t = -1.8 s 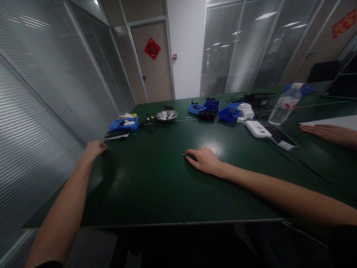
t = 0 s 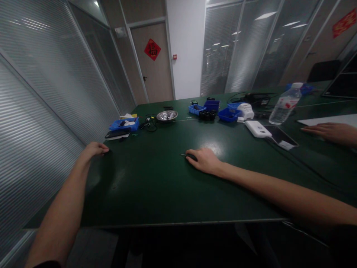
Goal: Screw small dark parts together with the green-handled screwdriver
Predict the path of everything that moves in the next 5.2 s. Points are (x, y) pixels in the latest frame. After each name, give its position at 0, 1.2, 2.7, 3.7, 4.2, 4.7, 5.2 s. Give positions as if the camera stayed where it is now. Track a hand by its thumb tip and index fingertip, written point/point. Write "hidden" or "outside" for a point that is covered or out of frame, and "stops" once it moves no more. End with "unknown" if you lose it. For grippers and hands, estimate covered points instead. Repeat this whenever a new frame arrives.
right hand: (188, 159)/(186, 154) (187, 164)/(183, 160) (186, 167)/(181, 162) (188, 158)/(188, 153) stops

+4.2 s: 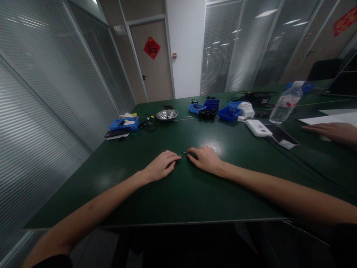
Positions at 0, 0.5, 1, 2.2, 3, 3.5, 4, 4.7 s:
small dark part: (178, 159) (176, 158) (178, 163) (121, 146) (108, 146) hidden hidden hidden
left hand: (175, 164)/(184, 159) (174, 161)/(180, 155) (175, 166)/(182, 163) (119, 148)/(124, 146) (108, 150)/(109, 149) (106, 148)/(105, 145) stops

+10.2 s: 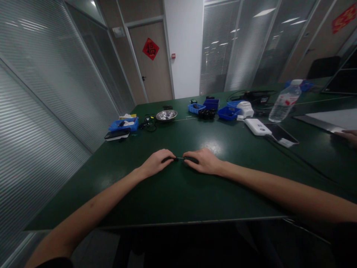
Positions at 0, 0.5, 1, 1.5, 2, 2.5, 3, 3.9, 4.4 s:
left hand: (171, 162)/(176, 159) (172, 161)/(176, 159) (171, 162)/(177, 159) (171, 161)/(175, 158) (171, 161)/(175, 159) (173, 163)/(177, 159) (176, 165)/(179, 158) (173, 162)/(177, 151) (174, 163)/(178, 154)

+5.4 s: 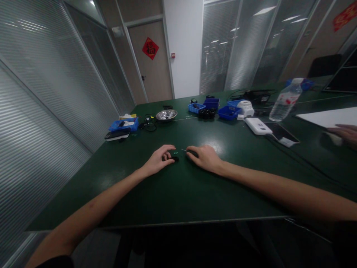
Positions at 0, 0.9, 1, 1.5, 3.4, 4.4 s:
small dark part: (175, 158) (142, 144) (130, 143) (115, 144) hidden hidden
left hand: (173, 161)/(176, 152) (140, 147)/(144, 142) (130, 146)/(133, 142) (116, 146)/(116, 143) (114, 147)/(115, 145) (112, 147)/(113, 145)

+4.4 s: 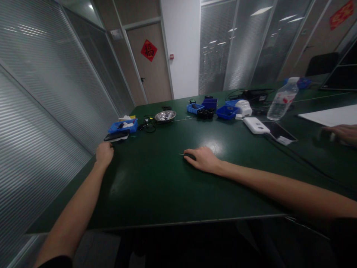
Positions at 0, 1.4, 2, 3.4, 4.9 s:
small dark part: (112, 146) (172, 158) (175, 162) (177, 162) (109, 148)
left hand: (112, 149)/(113, 147) (171, 161)/(174, 157) (172, 164)/(175, 161) (174, 165)/(182, 161) (109, 151)/(109, 149)
right hand: (187, 158)/(184, 153) (185, 163)/(181, 159) (185, 165)/(180, 161) (186, 155)/(185, 151) (186, 156)/(184, 153)

